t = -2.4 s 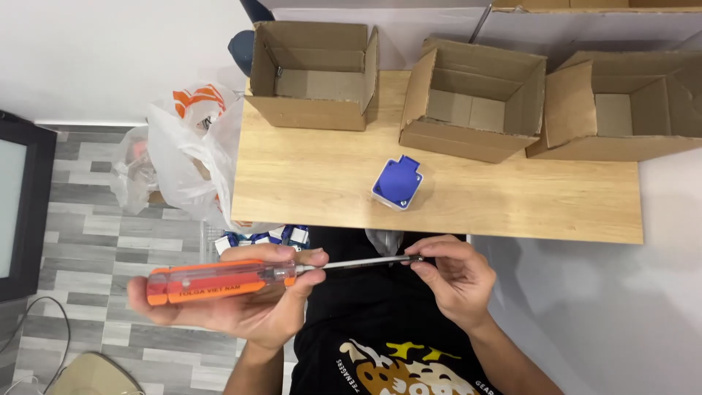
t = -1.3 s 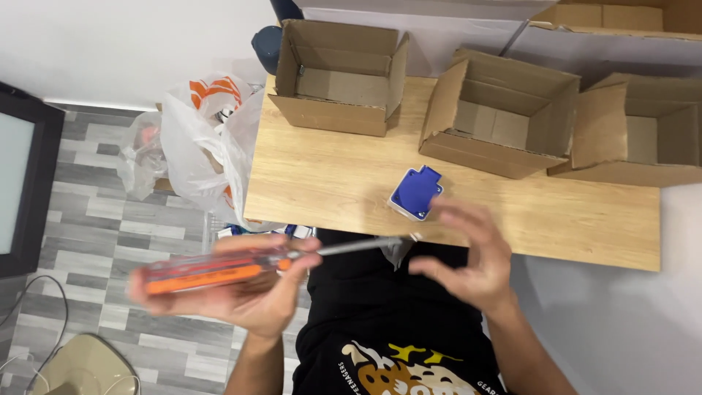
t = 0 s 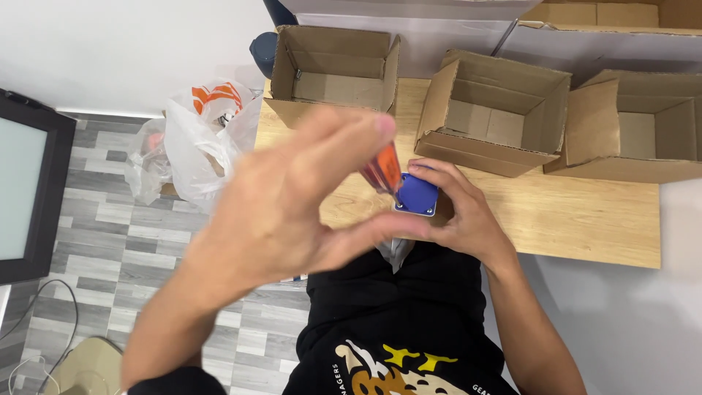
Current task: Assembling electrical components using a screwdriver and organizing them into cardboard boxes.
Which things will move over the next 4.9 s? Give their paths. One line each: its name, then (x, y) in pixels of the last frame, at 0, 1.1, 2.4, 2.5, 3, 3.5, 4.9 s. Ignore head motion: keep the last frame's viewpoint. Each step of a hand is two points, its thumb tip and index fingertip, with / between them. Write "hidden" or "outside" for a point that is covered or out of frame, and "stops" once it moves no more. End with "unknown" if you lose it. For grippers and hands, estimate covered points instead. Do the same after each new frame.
blue and white socket box: (417, 194) (425, 202) (423, 198) (428, 210) (430, 210) (432, 210) (426, 202)
left hand: (422, 233)/(377, 128) (375, 181)/(405, 161) (441, 214)/(454, 120) (491, 192)/(429, 100) (480, 195)/(463, 111) (390, 190)/(444, 153) (423, 147)/(415, 132)
right hand: (403, 224)/(410, 169) (412, 218)/(418, 181) (421, 221)/(412, 182) (418, 220)/(425, 202) (415, 221)/(440, 217) (417, 222)/(432, 204) (412, 218)/(420, 187)

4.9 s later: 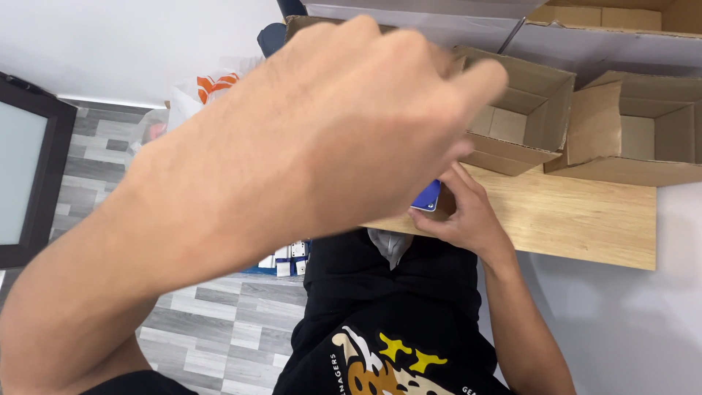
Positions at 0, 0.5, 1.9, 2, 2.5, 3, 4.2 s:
orange-handled screwdriver: hidden hidden (382, 163) (384, 161) (395, 153) (406, 145) (371, 173)
blue and white socket box: (426, 195) (430, 205) hidden hidden hidden (416, 191) (412, 190)
left hand: (427, 131)/(420, 115) (457, 177)/(433, 98) (360, 181)/(425, 196) (417, 191)/(473, 135) (423, 179)/(456, 190) (428, 176)/(416, 107) (396, 188)/(394, 193)
right hand: (412, 211)/(420, 180) (421, 216)/(434, 205) (422, 213)/(446, 212) (413, 219)/(427, 187) (415, 214)/(439, 211) (407, 215)/(409, 162) (402, 211)/(409, 166)

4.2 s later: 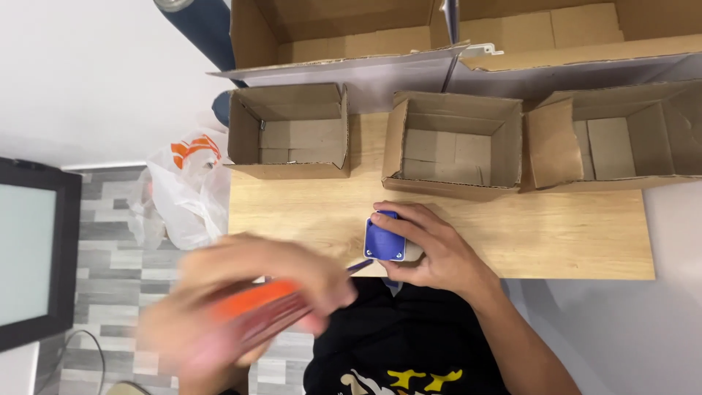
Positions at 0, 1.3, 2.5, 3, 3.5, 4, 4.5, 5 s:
orange-handled screwdriver: (294, 298) (220, 120) (292, 269) (290, 291) (298, 287) (304, 289) (253, 305) (141, 303)
blue and white socket box: (387, 237) (419, 294) (381, 237) (381, 237) (381, 237) (381, 237) (381, 237) (381, 229)
small silver screw: hidden hidden (440, 257) (443, 272) (440, 284) (440, 295) (398, 290) (297, 245)
left hand: (317, 317)/(325, 308) (161, 99)/(219, 141) (286, 283)/(194, 270) (279, 302)/(200, 289) (282, 293)/(208, 282) (283, 287)/(219, 282) (220, 316)/(164, 307) (139, 305)/outside
right hand: (382, 258)/(376, 219) (425, 300)/(420, 275) (436, 276)/(443, 247) (448, 277)/(454, 272) (444, 287)/(449, 282) (438, 296)/(443, 291) (385, 353)/(415, 289) (380, 262)/(375, 221)

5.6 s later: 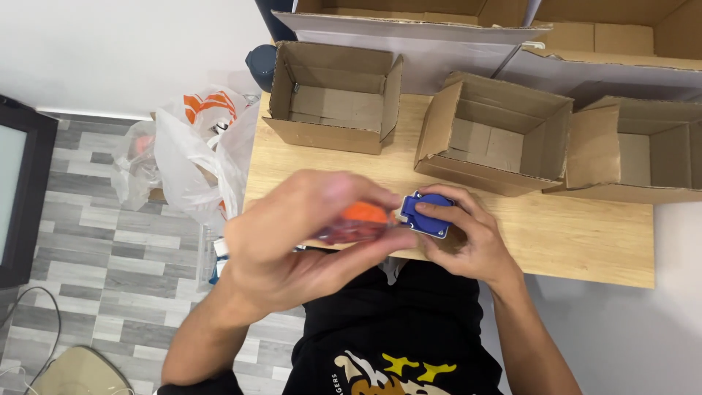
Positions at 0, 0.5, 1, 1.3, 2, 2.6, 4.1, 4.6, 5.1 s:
orange-handled screwdriver: (367, 222) (447, 234) (467, 196) (480, 174) hidden hidden hidden hidden hidden
blue and white socket box: (427, 215) (439, 228) (432, 217) (435, 230) (439, 231) (433, 221) (434, 225) hidden hidden
left hand: (411, 236)/(388, 194) (480, 300)/(470, 204) (514, 197)/(455, 152) (498, 216)/(480, 153) (381, 189)/(432, 187) (496, 188)/(446, 152) (423, 251)/(505, 215) (471, 168)/(491, 188) (447, 263)/(482, 200)
right hand: (414, 236)/(420, 206) (427, 233)/(436, 231) (421, 236)/(422, 209) (425, 239)/(431, 218) (426, 236)/(429, 220) (422, 243)/(421, 216) (426, 233)/(425, 213) (423, 239)/(460, 247) (421, 236)/(433, 220)

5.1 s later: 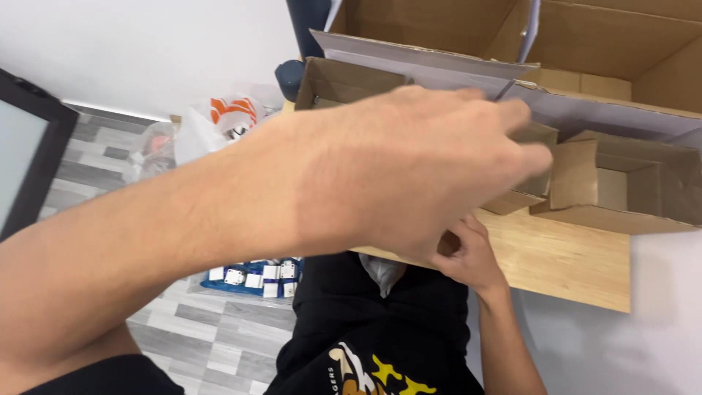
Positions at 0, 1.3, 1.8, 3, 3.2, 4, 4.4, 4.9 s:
orange-handled screwdriver: hidden hidden hidden hidden (423, 167) (342, 194) (357, 199) (360, 193)
blue and white socket box: hidden (423, 226) hidden hidden (435, 241) (429, 228) (407, 238) (333, 268)
left hand: (448, 244)/(480, 189) (466, 130)/(467, 142) (445, 250)/(427, 214) (450, 215)/(478, 234) (328, 203)/(342, 199) (309, 199)/(311, 187) (329, 212)/(329, 198) (339, 278)/(354, 232)
right hand: (420, 245)/(432, 230) (419, 239)/(423, 216) (421, 241)/(443, 244) (422, 242)/(435, 237) (424, 246)/(432, 237) (427, 253)/(441, 217) (412, 260)/(428, 227) (373, 282)/(381, 260)

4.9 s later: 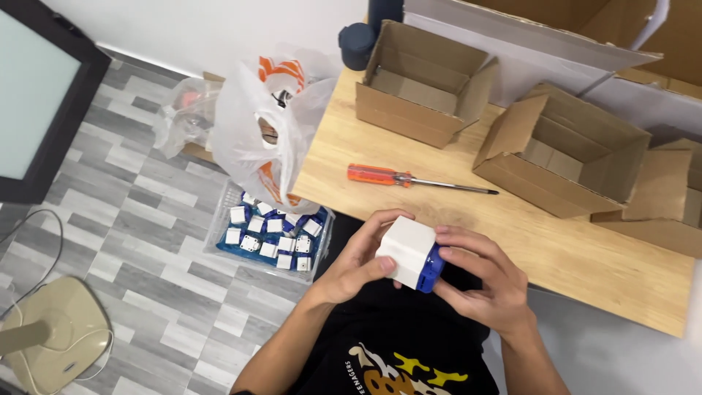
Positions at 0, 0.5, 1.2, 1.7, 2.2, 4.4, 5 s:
blue and white socket box: (410, 253) (370, 262) (232, 269) (266, 276) (270, 259) hidden hidden
blue and black socket insert: hidden hidden hidden hidden hidden (449, 18) (444, 196)
left hand: (396, 264)/(411, 218) (371, 281)/(362, 221) (224, 243)/(242, 245) (258, 271)/(266, 276) (319, 243)/(325, 244) (370, 288)/(361, 262) (401, 189)/(451, 167)
right hand: (426, 272)/(444, 251) (418, 272)/(426, 267) unknown

